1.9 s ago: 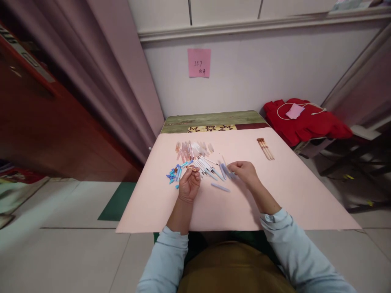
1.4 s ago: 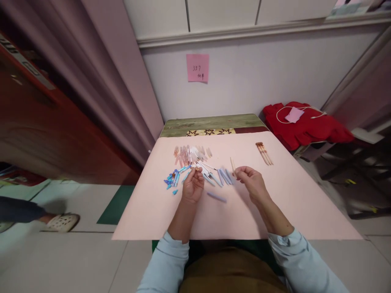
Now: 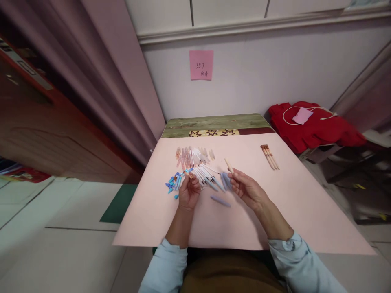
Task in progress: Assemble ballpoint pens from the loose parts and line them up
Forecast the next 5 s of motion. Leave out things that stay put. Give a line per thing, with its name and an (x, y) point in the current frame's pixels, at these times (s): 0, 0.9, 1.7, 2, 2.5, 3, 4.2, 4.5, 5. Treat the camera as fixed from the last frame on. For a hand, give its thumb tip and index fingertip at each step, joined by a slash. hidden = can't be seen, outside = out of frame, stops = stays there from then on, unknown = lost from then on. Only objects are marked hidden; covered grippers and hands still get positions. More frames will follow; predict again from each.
peach pen barrel: (229, 167) (211, 169) (222, 181) (221, 190) (221, 191) (219, 192) (217, 190) stops
small peach pen tip: (191, 176) (195, 177) (196, 177) (191, 176) (192, 176) (194, 176) (199, 179) stops
left hand: (189, 175)/(190, 175) (193, 177)/(196, 175) (194, 178)/(195, 176) (189, 177)/(188, 175) (189, 177)/(189, 175) (192, 177)/(193, 175) (199, 179)/(200, 179) (203, 181)/(204, 180) (203, 182)/(204, 180)
right hand: (234, 174)/(231, 171) (217, 171)/(219, 171) (218, 184)/(220, 189) (227, 192)/(228, 199) (225, 195)/(224, 201) (223, 194)/(223, 199) (218, 194)/(218, 191) (218, 193)/(219, 191) (217, 191)/(219, 191)

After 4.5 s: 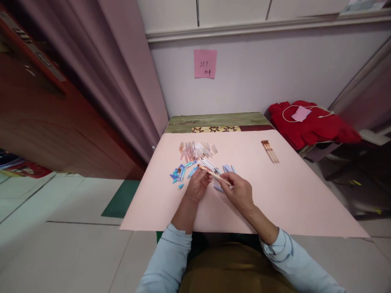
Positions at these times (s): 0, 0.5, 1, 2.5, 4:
peach pen barrel: (220, 178) (219, 177) (217, 176) stops
right hand: (221, 180)/(221, 179) (220, 178)/(222, 178) (219, 178)/(221, 180) (220, 175)/(217, 186) (216, 182)/(220, 185)

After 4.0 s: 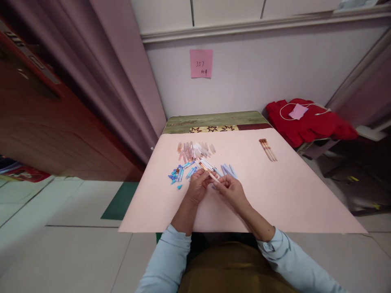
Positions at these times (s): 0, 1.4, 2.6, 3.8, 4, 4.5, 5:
peach pen barrel: (213, 177) (211, 177) (222, 169) (221, 174) (219, 176) (222, 177) (224, 179)
small peach pen tip: (202, 166) (203, 165) (216, 160) (215, 164) (210, 167) (212, 168) (213, 170)
translucent brown pen cap: hidden hidden hidden (169, 164) (193, 165) (205, 163) (207, 164)
left hand: (209, 171)/(211, 172) (209, 172)/(213, 174) (184, 169)/(183, 169) (176, 162)/(173, 161) (196, 165)/(192, 163) (204, 164)/(202, 163) (206, 164)/(203, 163)
right hand: (214, 182)/(219, 185) (215, 181)/(212, 191) (226, 181)/(226, 183) (226, 182)/(225, 183) (225, 185)/(224, 185) (229, 184)/(228, 188) (229, 185)/(229, 188)

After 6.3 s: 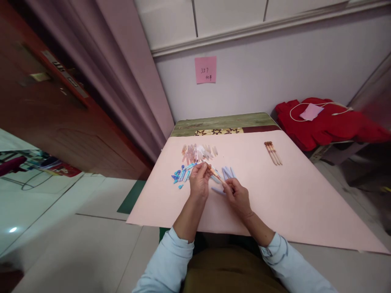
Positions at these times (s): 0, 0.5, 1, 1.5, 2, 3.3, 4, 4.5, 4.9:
peach pen barrel: (219, 178) (216, 180) (219, 180) (221, 181) (222, 179) (227, 164) (277, 148) stops
translucent brown pen cap: (209, 167) (206, 169) (212, 168) (212, 165) (215, 163) (221, 152) (273, 140) stops
left hand: (206, 164)/(205, 165) (205, 165)/(202, 167) (210, 164)/(208, 164) (219, 168)/(210, 159) (222, 167)/(215, 160) (217, 169)/(209, 160) (200, 186)/(200, 184) stops
right hand: (225, 185)/(225, 185) (223, 189)/(224, 189) (224, 190)/(224, 190) (224, 189)/(224, 189) (224, 190)/(225, 189) (235, 176)/(234, 176) (283, 154)/(284, 157) (281, 153)/(283, 156) (289, 153)/(287, 157)

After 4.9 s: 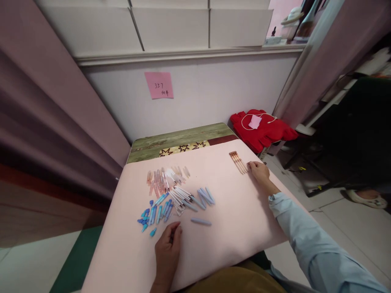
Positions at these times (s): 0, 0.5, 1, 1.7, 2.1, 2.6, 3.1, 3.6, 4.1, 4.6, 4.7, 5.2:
light blue pen barrel: (201, 221) (201, 221) (201, 221) (201, 221) (201, 221) (206, 220) (200, 228) (200, 235) (202, 204) stops
left hand: (180, 229)/(180, 225) (180, 231)/(182, 227) (180, 231)/(181, 226) (181, 231)/(182, 227) (193, 231)/(194, 222) (204, 222)/(205, 221) (191, 226)/(195, 217) (194, 234)/(201, 228) (199, 201)/(206, 199) (195, 201)/(202, 199) (192, 201)/(199, 197) (202, 209)/(206, 205)
right hand: (251, 162)/(250, 165) (239, 168)/(250, 164) (240, 169)/(247, 166) (243, 167)/(250, 161) (209, 204)/(212, 199) (217, 194)/(218, 196) (220, 192)/(217, 194) (220, 193)/(217, 194) (218, 194)/(216, 194) stops

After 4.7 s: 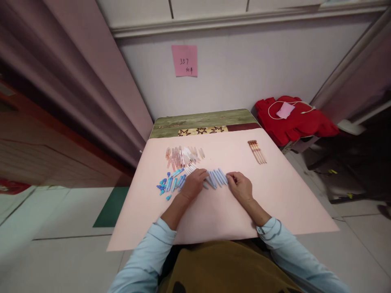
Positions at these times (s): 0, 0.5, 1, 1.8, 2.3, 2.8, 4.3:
left hand: (204, 178)/(211, 176) (212, 187)/(216, 184) (211, 187)/(215, 184) (211, 187)/(215, 185) (212, 188)/(215, 186) (212, 189)/(215, 187) (178, 178)/(178, 180)
right hand: (230, 176)/(228, 177) (227, 177)/(228, 175) (222, 182)/(224, 174) (221, 184)/(224, 174) (222, 183)/(224, 174) (222, 185)/(223, 175) (224, 182)/(226, 176)

